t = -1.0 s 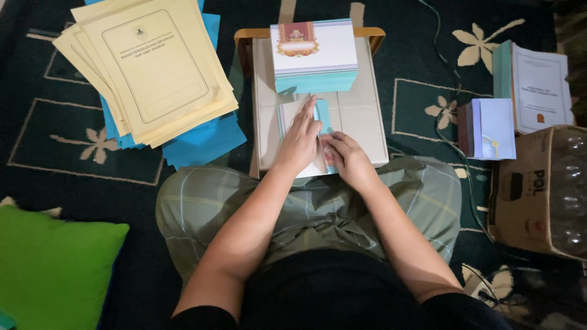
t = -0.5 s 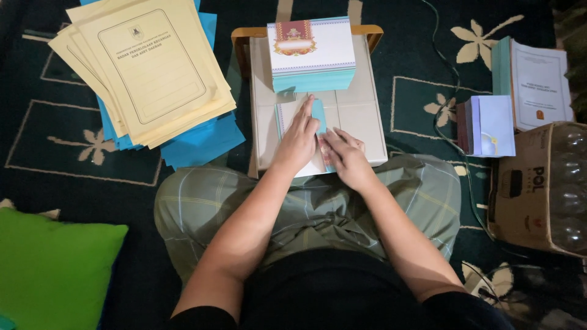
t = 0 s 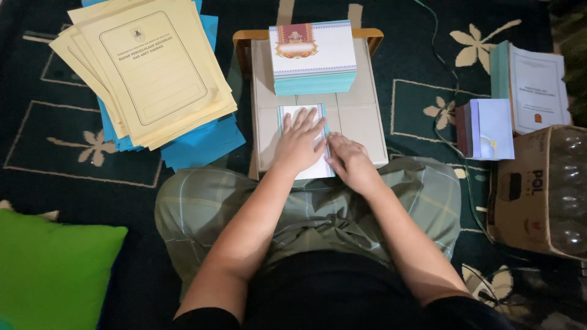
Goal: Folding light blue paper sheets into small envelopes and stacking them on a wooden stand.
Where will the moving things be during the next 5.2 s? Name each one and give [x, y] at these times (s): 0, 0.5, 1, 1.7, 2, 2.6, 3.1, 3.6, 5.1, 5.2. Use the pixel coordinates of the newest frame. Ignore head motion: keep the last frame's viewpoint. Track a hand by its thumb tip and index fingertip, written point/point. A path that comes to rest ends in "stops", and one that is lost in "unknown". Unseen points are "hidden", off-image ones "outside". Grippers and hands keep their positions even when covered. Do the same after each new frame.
folded white and light blue envelope: [305, 140] [304, 140] [306, 141] [308, 144] [305, 143] [333, 148] [320, 51] [311, 62] hidden hidden
stack of light blue envelopes with red ornament: [313, 56] [313, 56] [313, 56] [313, 56] [313, 56] [313, 56] [313, 56] [313, 56] [332, 129] [332, 126]
left hand: [325, 140]/[325, 120] [313, 135]/[313, 113] [313, 134]/[312, 114] [308, 130]/[303, 111] [313, 136]/[310, 115] [319, 155]/[324, 149] [293, 44]/[279, 31] [282, 65]/[266, 47] [310, 148]/[296, 110] [311, 146]/[296, 112]
right hand: [328, 161]/[328, 138] [327, 145]/[320, 125] [320, 133]/[317, 111] [317, 137]/[318, 114] [325, 173]/[326, 147] [363, 150]/[387, 122] [348, 48]/[366, 32] [332, 60]/[351, 71] [306, 164]/[306, 101] [310, 163]/[313, 96]

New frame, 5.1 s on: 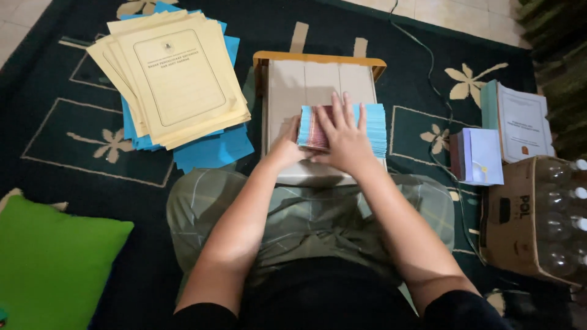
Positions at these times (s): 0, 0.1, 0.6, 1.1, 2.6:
left hand: [318, 151]/[307, 115] [319, 149]/[307, 118] [322, 145]/[309, 122] [315, 144]/[307, 115] [335, 148]/[317, 116]
right hand: [314, 163]/[318, 106] [318, 163]/[323, 103] [318, 147]/[316, 111] [321, 147]/[319, 113] [325, 160]/[333, 106]

